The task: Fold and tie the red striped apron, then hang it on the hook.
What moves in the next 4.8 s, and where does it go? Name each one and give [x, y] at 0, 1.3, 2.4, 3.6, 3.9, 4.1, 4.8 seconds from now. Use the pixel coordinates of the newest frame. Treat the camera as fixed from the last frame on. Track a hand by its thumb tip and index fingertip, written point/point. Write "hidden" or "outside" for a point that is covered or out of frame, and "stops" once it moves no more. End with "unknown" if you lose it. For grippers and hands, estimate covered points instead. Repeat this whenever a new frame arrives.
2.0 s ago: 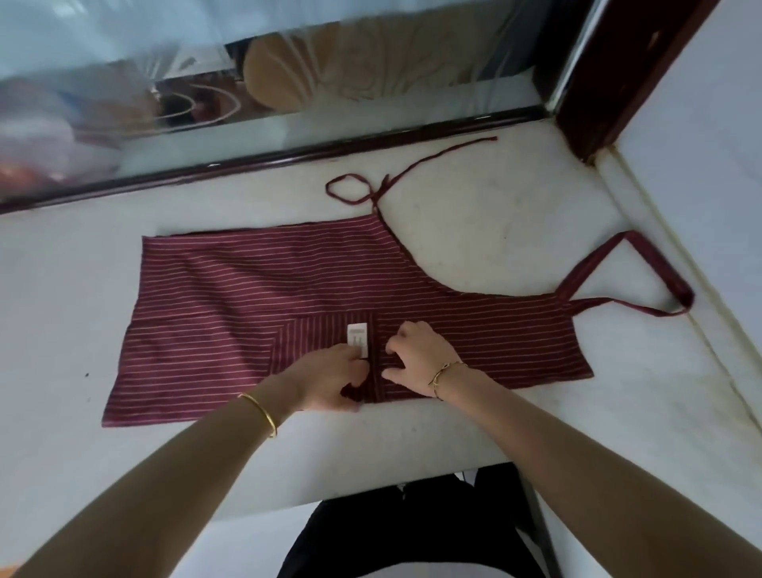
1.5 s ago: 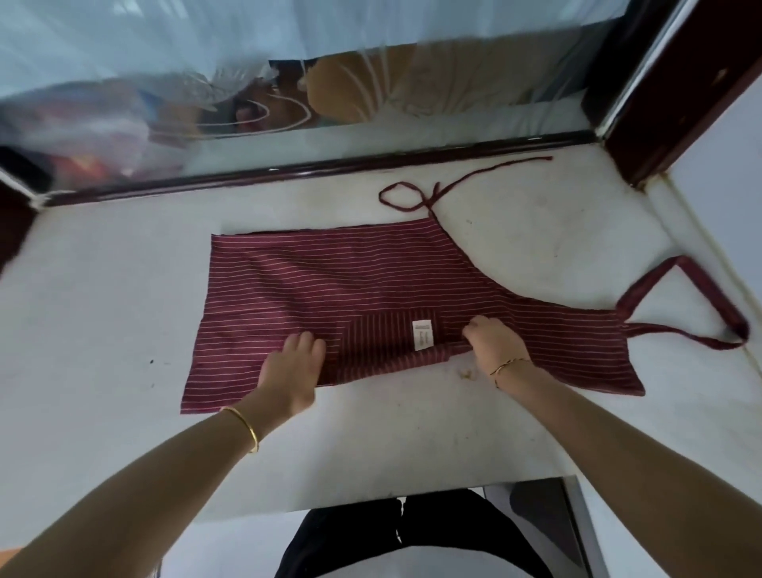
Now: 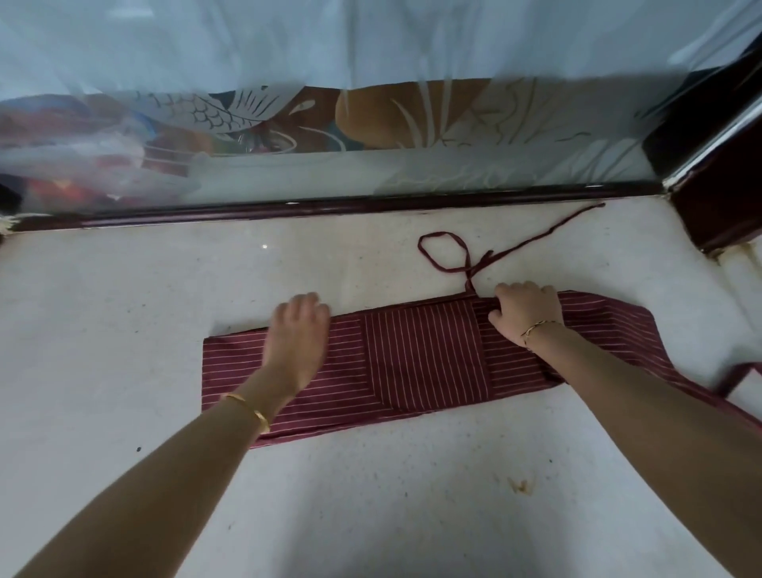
red striped apron: [435, 358] [433, 370] [440, 383] [446, 384] [448, 382] [445, 384] [449, 379]
left hand: [309, 331]/[321, 309] [458, 365]/[448, 335] [422, 335]/[411, 330] [348, 372]/[339, 337] [255, 355]/[235, 328] [310, 333]/[281, 301] [618, 402]/[600, 351]
right hand: [492, 301]/[502, 295] [580, 351]/[584, 326] [473, 329]/[478, 315] [435, 372]/[443, 347] [435, 372]/[443, 346] [456, 361]/[456, 333] [694, 405]/[707, 380]

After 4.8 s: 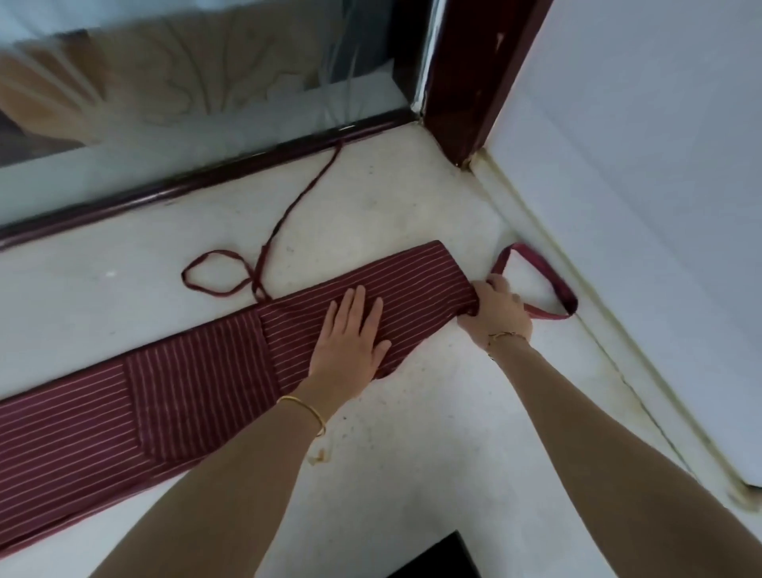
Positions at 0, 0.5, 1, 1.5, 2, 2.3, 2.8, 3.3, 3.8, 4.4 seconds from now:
red striped apron: [220, 379] [220, 379] [226, 377] [224, 378] [223, 378] [222, 376] [222, 380] [222, 380] [219, 380] [159, 417]
left hand: [388, 336]/[373, 292] [391, 336]/[373, 294] [435, 325]/[456, 279] [436, 306]/[415, 245] [414, 271]/[425, 265] [384, 272]/[397, 273] [350, 325]/[339, 318] [378, 329]/[384, 307] [357, 317]/[360, 300] [165, 336]/[212, 342]
right hand: [466, 311]/[474, 283] [522, 262]/[526, 262] [496, 273]/[513, 280] [416, 267]/[424, 295] [444, 280]/[419, 258] [440, 297]/[440, 295] [467, 287]/[475, 270] [468, 280]/[469, 294] [445, 272]/[446, 281] [186, 347]/[201, 334]

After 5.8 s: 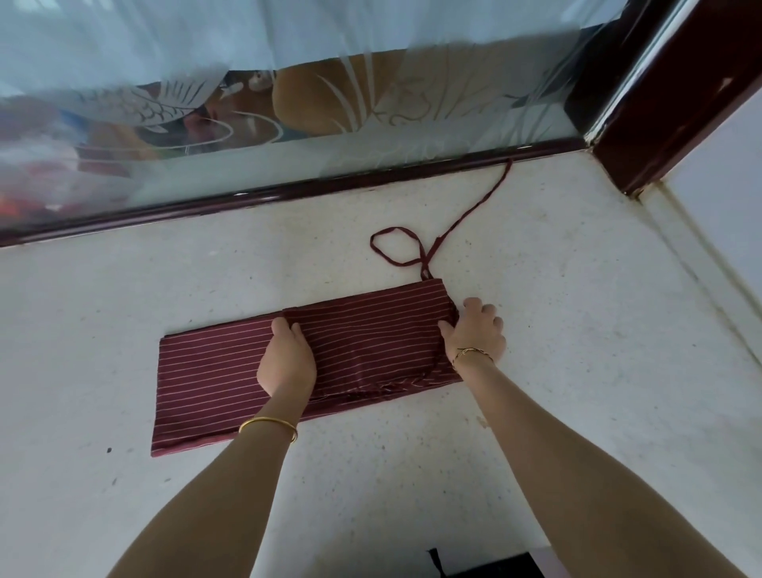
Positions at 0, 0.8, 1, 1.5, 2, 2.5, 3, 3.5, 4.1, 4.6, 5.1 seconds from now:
red striped apron: [319, 360] [400, 352] [399, 350] [511, 351] [518, 354] [526, 358] [532, 350] [523, 347] [522, 349] [528, 346] [521, 356]
left hand: [288, 324]/[287, 336] [406, 339]/[406, 309] [404, 342]/[399, 306] [466, 362]/[473, 328] [490, 516]/[502, 466] [501, 451]/[502, 452] [516, 470]/[497, 456] [473, 415]/[457, 403] [477, 432]/[483, 418] [484, 424]/[483, 431] [472, 416]/[458, 404]
right hand: [448, 316]/[468, 307] [436, 327]/[450, 316] [432, 346]/[450, 311] [541, 347]/[533, 327] [549, 438]/[540, 424] [549, 490]/[546, 455] [560, 457]/[573, 468] [564, 420]/[578, 441] [569, 451]/[574, 435] [576, 441]/[567, 428] [571, 415]/[572, 415]

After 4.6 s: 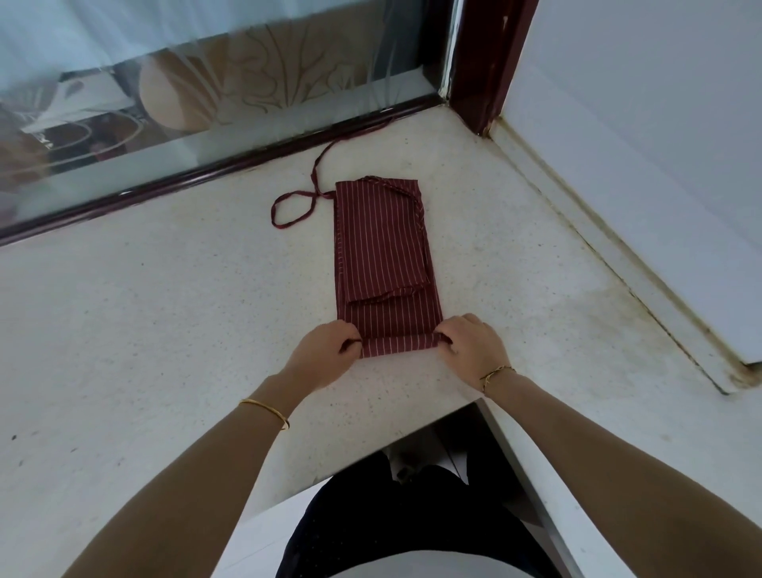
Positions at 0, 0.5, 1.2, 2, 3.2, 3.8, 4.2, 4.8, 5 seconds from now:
red striped apron: [385, 267] [386, 279] [387, 270] [391, 276] [388, 285] [388, 282] [388, 277] [388, 297] [388, 296]
left hand: [357, 340]/[359, 347] [351, 338]/[339, 331] [371, 338]/[371, 331] [358, 322]/[342, 304] [359, 315]/[348, 308] [374, 337]/[364, 309] [366, 321]/[365, 300] [361, 308]/[340, 299] [358, 315]/[343, 300]
right hand: [439, 339]/[435, 332] [437, 320]/[442, 322] [438, 329]/[432, 316] [438, 311]/[441, 305] [433, 301]/[443, 305] [441, 309]/[435, 291] [430, 312]/[424, 291] [428, 297]/[439, 285] [429, 294]/[435, 275]

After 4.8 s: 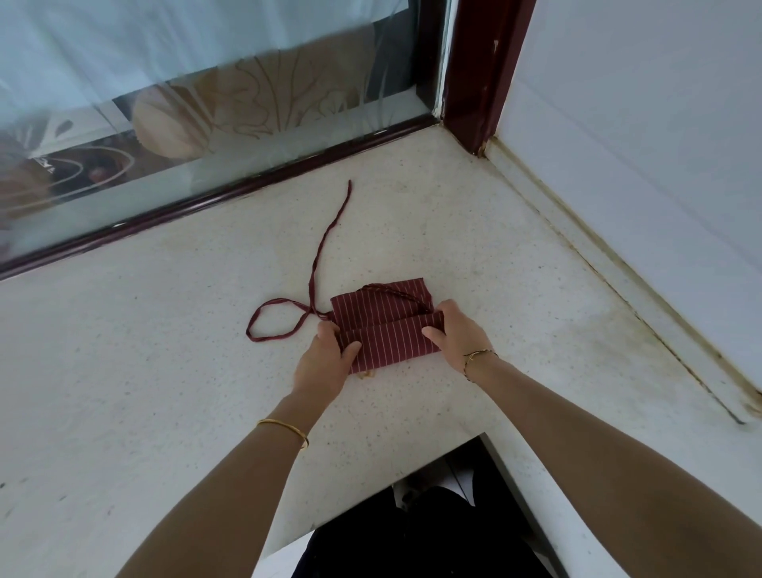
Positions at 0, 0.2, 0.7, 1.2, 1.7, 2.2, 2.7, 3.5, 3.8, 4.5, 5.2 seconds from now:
red striped apron: [385, 327] [385, 326] [385, 326] [388, 344] [380, 348] [375, 317] [311, 243] [288, 217] [263, 224] [259, 224] [196, 221]
left hand: [357, 339]/[336, 330] [355, 346]/[339, 331] [360, 353]/[358, 330] [355, 335]/[335, 329] [349, 334]/[334, 329] [300, 300]/[299, 273] [217, 204]/[223, 214] [187, 180]/[197, 176] [196, 164]/[228, 199] [248, 215]/[264, 223] [188, 216]/[205, 228]
right hand: [426, 326]/[437, 313] [427, 324]/[433, 303] [415, 335]/[419, 316] [407, 314]/[422, 303] [375, 354]/[387, 326] [357, 315]/[354, 306] [294, 219]/[285, 238] [262, 192]/[259, 217] [244, 201]/[251, 207] [284, 177]/[256, 203] [241, 240]/[247, 256]

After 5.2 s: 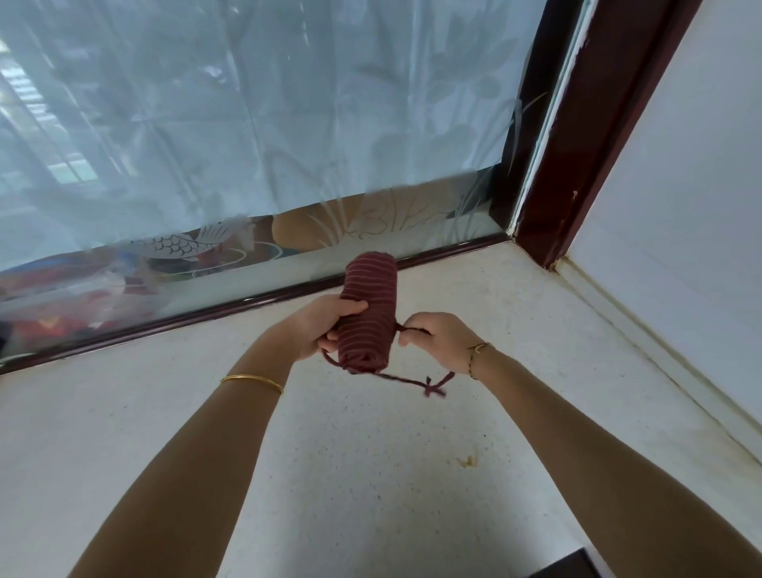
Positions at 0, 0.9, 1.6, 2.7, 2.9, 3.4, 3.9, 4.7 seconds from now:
red striped apron: [368, 312] [399, 361] [392, 353] [401, 448] [400, 449] [399, 450] [402, 450] [397, 457]
left hand: [367, 309]/[370, 317] [383, 341]/[389, 322] [389, 345]/[391, 352] [395, 426]/[415, 426] [394, 439]/[422, 437] [401, 425]/[418, 423] [409, 420]/[410, 426] [404, 418]/[401, 411]
right hand: [402, 331]/[399, 343] [407, 313]/[408, 331] [429, 357]/[419, 363] [401, 435]/[409, 439] [406, 430]/[415, 447] [421, 423]/[412, 421] [410, 436]/[412, 439] [417, 428]/[400, 428]

